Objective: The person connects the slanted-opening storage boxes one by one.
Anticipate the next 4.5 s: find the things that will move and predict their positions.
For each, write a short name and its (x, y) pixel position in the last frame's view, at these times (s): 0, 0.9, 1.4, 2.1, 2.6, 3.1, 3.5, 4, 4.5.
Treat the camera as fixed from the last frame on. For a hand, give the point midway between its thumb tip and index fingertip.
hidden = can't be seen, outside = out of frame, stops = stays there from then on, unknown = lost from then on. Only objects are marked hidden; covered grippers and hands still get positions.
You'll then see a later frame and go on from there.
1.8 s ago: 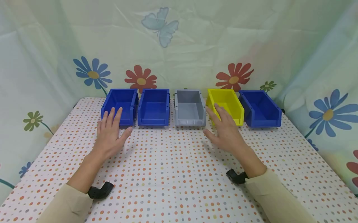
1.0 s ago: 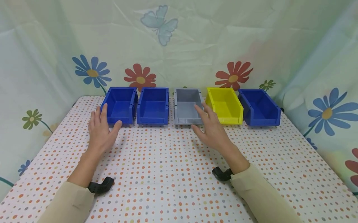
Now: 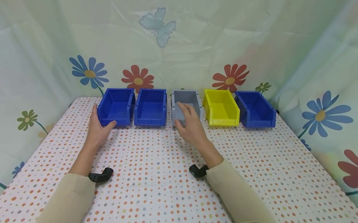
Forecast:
blue storage bin: (150, 107) (150, 107) (150, 107) (151, 106) (151, 103) (152, 97) stops
right hand: (184, 111) (169, 109) (165, 109) (171, 107) (171, 105) (173, 101) (174, 101) (174, 98) (174, 97)

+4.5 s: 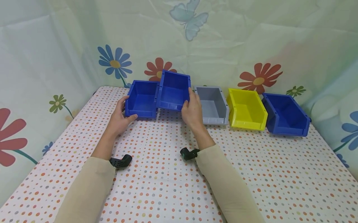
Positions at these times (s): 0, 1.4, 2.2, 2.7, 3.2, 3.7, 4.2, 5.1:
blue storage bin: (173, 91) (173, 93) (177, 94) (177, 94) (176, 95) (176, 96) (176, 98) (174, 101)
right hand: (196, 94) (180, 92) (163, 93) (166, 93) (165, 95) (165, 98) (165, 99) (165, 102)

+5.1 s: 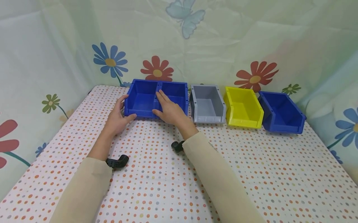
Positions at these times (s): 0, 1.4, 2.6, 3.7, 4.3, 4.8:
right hand: (162, 101) (162, 102) (175, 100) (209, 97) (218, 99) (220, 100)

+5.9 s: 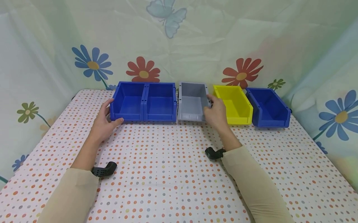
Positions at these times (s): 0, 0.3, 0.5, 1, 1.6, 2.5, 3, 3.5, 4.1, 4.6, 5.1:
gray storage bin: (194, 102) (195, 99) (196, 97) (197, 92) (195, 94) stops
right hand: (215, 101) (217, 99) (218, 97) (220, 95) (218, 95) (216, 93) (212, 92) (203, 91) (195, 92) (186, 97) (184, 99)

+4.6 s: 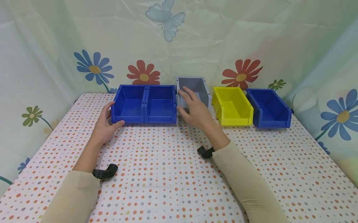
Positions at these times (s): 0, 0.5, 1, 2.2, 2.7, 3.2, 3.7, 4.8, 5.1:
gray storage bin: (193, 97) (193, 96) (192, 97) (192, 99) (192, 101) (192, 101) (191, 102) stops
right hand: (186, 98) (184, 101) (183, 101) (183, 103) (183, 104) (182, 105) (182, 106) (183, 109) (183, 109)

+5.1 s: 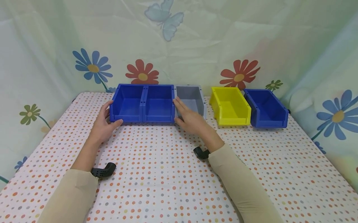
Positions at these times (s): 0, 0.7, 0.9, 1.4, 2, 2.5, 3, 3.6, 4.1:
right hand: (181, 109) (181, 109) (183, 108) (188, 103) (195, 97) (204, 95) unknown

